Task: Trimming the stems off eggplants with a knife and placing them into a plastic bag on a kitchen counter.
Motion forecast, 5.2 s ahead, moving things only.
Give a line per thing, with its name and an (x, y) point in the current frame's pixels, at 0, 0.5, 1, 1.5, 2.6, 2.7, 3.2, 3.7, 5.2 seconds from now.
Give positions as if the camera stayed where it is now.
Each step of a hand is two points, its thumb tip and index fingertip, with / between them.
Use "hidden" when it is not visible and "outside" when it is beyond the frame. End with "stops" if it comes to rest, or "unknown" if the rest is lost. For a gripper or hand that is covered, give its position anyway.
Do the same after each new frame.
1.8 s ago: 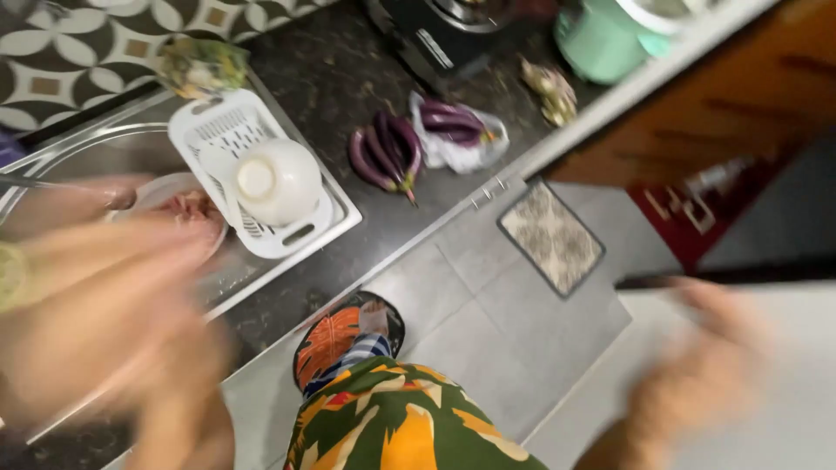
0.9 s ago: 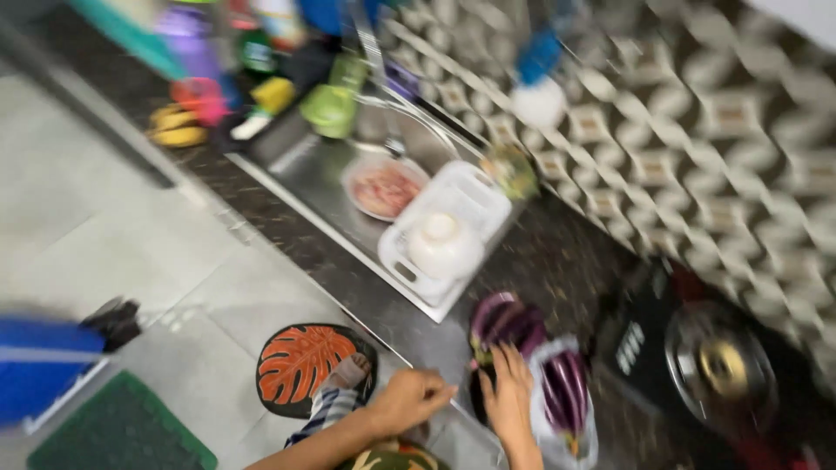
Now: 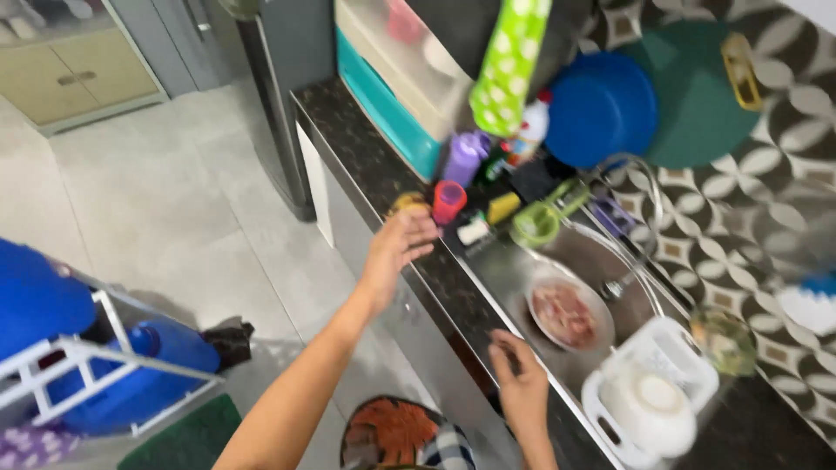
teal-fronted plastic drawer: (385, 111) (385, 111) (393, 128) (372, 148) (358, 175) (360, 177) (360, 181) (343, 184) (382, 159)
kitchen knife with black and blue handle: hidden hidden hidden hidden hidden (339, 74) (320, 3) outside (352, 88)
left hand: (407, 220)/(424, 226) (317, 60)/(341, 81) (342, 39)/(353, 58) (321, 61)/(310, 63) (300, 58)/(292, 62) (302, 64)/(295, 66) (302, 64)/(300, 73) (309, 85)/(310, 89) outside
right hand: (497, 350)/(496, 338) (386, 171)/(390, 159) (353, 92)/(366, 80) (332, 10)/(332, 6) (335, 66)/(338, 69) (340, 73)/(340, 72) (319, 12)/(319, 10) outside (354, 81)/(345, 86)

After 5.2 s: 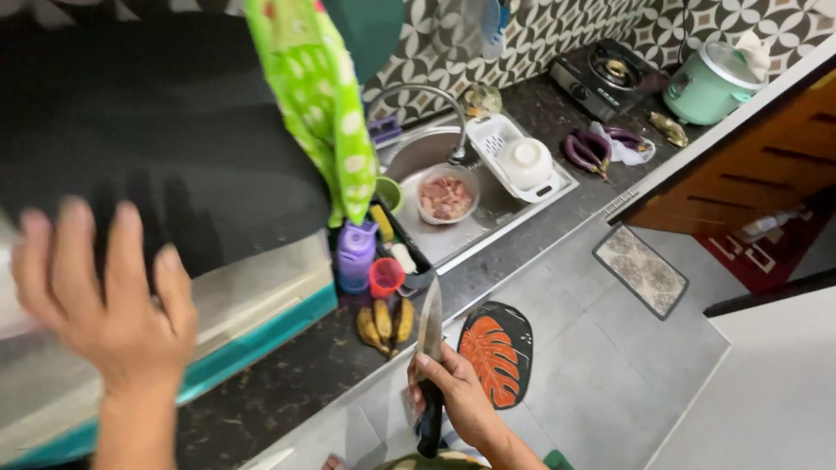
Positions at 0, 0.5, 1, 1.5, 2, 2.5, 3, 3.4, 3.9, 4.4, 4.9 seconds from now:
kitchen knife with black and blue handle: (428, 359) (576, 262) (658, 236) (712, 187) (728, 167) (761, 175) (730, 156) (704, 130) (699, 95) (662, 116) (671, 110)
white bowl: (526, 162) (526, 162) (526, 162) (533, 161) (531, 164) (552, 155) (555, 146) (561, 118) (563, 104) (574, 97) (577, 91)
plastic bag with eggplants: (626, 142) (626, 142) (626, 142) (626, 142) (626, 142) (626, 142) (626, 142) (626, 142) (626, 142) (626, 142) (645, 120)
left hand: (165, 260)/(127, 215) (269, 208)/(241, 184) (578, 170)/(567, 157) (595, 132)/(572, 113) (585, 145)/(566, 121) (604, 144)/(589, 119) (595, 141)/(583, 113) (593, 106)/(574, 88) (576, 101)/(554, 122) (575, 94)/(561, 113) (610, 105)/(592, 119)
right hand: (416, 356)/(418, 371) (569, 252)/(558, 248) (654, 226)/(652, 232) (705, 180)/(704, 185) (721, 163)/(720, 167) (755, 177)/(755, 181) (724, 156)/(725, 159) (698, 129)/(698, 133) (696, 98)/(691, 99) (663, 131)/(662, 118) (666, 125)/(669, 123)

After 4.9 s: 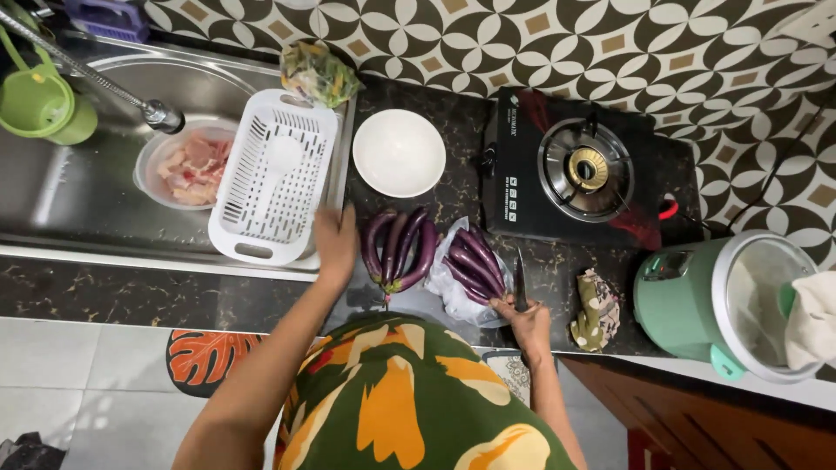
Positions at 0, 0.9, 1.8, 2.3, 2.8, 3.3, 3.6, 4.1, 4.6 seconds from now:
kitchen knife with black and blue handle: (520, 290) (449, 272) (471, 255) (478, 258) (457, 290) (500, 247) (490, 234) (475, 236) (461, 237)
bunch of purple eggplants: (397, 248) (405, 241) (416, 274) (422, 256) (412, 244) (420, 249) (423, 250) (416, 263) (415, 263)
plastic bag with eggplants: (470, 272) (520, 254) stops
left hand: (351, 205)/(336, 207) (394, 280)/(377, 271) (416, 268)/(416, 237) (426, 238)/(422, 228) (416, 225)/(418, 225) (431, 247)/(430, 229) (440, 261)/(432, 224) (442, 269)/(436, 237) (427, 266)/(423, 241)
right hand: (487, 305)/(502, 306) (435, 285)/(439, 269) (442, 268)/(439, 256) (468, 254)/(463, 262) (448, 282)/(452, 298) (464, 254)/(474, 240) (456, 233)/(461, 232) (451, 235)/(454, 232) (444, 242)/(450, 252)

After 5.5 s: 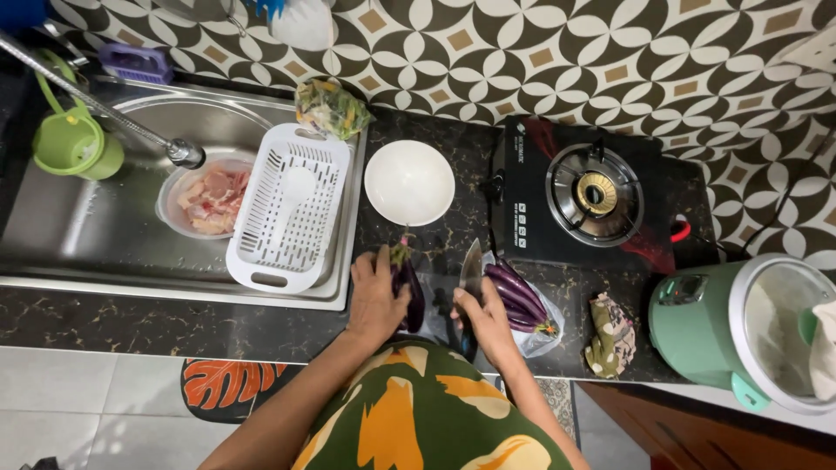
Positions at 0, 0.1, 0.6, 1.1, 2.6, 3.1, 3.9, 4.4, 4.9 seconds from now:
kitchen knife with black and blue handle: (469, 292) (464, 291) (451, 327) (470, 321) (481, 317) (481, 318) (442, 290) (441, 283) (441, 283)
bunch of purple eggplants: (404, 290) (408, 294) (412, 292) (424, 297) (437, 286) (426, 263) (398, 297) (403, 293) (414, 301)
left hand: (404, 286)/(387, 251) (393, 287)/(385, 257) (411, 272)/(405, 268) (435, 290)/(432, 279) (444, 297)/(448, 283) (421, 275)/(418, 232) (423, 272)/(412, 257) (419, 273)/(416, 270) (438, 291)/(432, 278)
right hand: (457, 290)/(460, 295) (451, 294)/(455, 300) (440, 326)/(446, 330) (446, 298)/(448, 308) (458, 288)/(461, 309) (471, 326)/(475, 329) (443, 286)/(444, 271) (435, 267)/(432, 258) (455, 284)/(459, 285)

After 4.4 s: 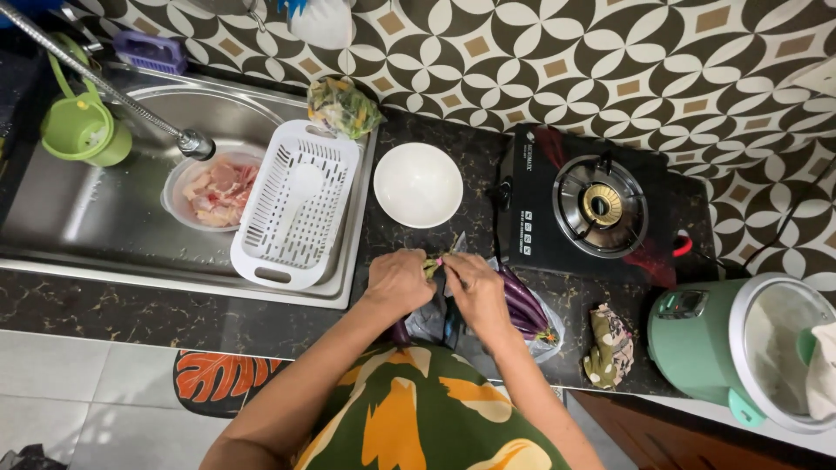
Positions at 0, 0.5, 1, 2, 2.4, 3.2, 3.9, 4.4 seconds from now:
bunch of purple eggplants: (410, 294) (420, 302) (424, 306) (425, 300) (421, 300) (421, 307) stops
left hand: (427, 275)/(423, 271) (444, 293)/(439, 280) (450, 295)/(438, 292) (441, 296)/(429, 295) (437, 299)/(428, 290) (448, 305)/(442, 306) (438, 305)/(436, 289) (434, 311)/(434, 287)
right hand: (444, 269)/(442, 260) (461, 287)/(465, 287) (456, 287)/(457, 283) (458, 279)/(457, 274) (469, 275)/(468, 272) (458, 307)/(459, 300) (446, 286)/(445, 283) (440, 288)/(443, 292)

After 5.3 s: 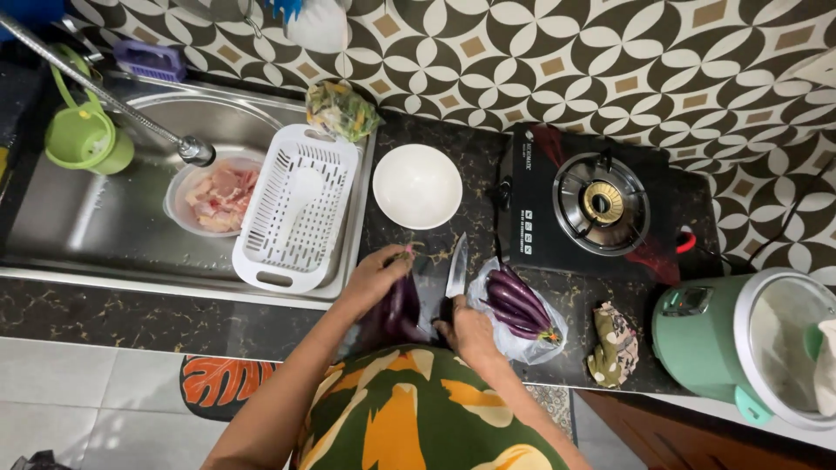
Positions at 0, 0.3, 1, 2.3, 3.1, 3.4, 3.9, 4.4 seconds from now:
kitchen knife with black and blue handle: (453, 290) (452, 291) (453, 296) (450, 286) (469, 276) (489, 281) (472, 292) (472, 283)
white bowl: (417, 187) (417, 187) (417, 187) (417, 187) (417, 187) (417, 187) (415, 188) (416, 214)
bunch of purple eggplants: (398, 307) (417, 299) (428, 317) (435, 320) (435, 310) stops
single purple eggplant: hidden hidden hidden hidden (400, 296) (402, 296) (384, 248) (392, 281)
left hand: (412, 262)/(413, 250) (421, 258)/(423, 246) (441, 300)/(431, 267) (444, 309)/(431, 295) (414, 288)/(409, 263) (417, 282)/(419, 275) (411, 235)/(407, 225) (432, 283)/(428, 259)
right hand: (440, 319)/(455, 312) (451, 331)/(466, 304) (465, 324)/(471, 318) (454, 325)/(462, 323) (475, 311)/(485, 290) (481, 308)/(481, 302) (471, 293)/(471, 291) (458, 290)/(461, 296)

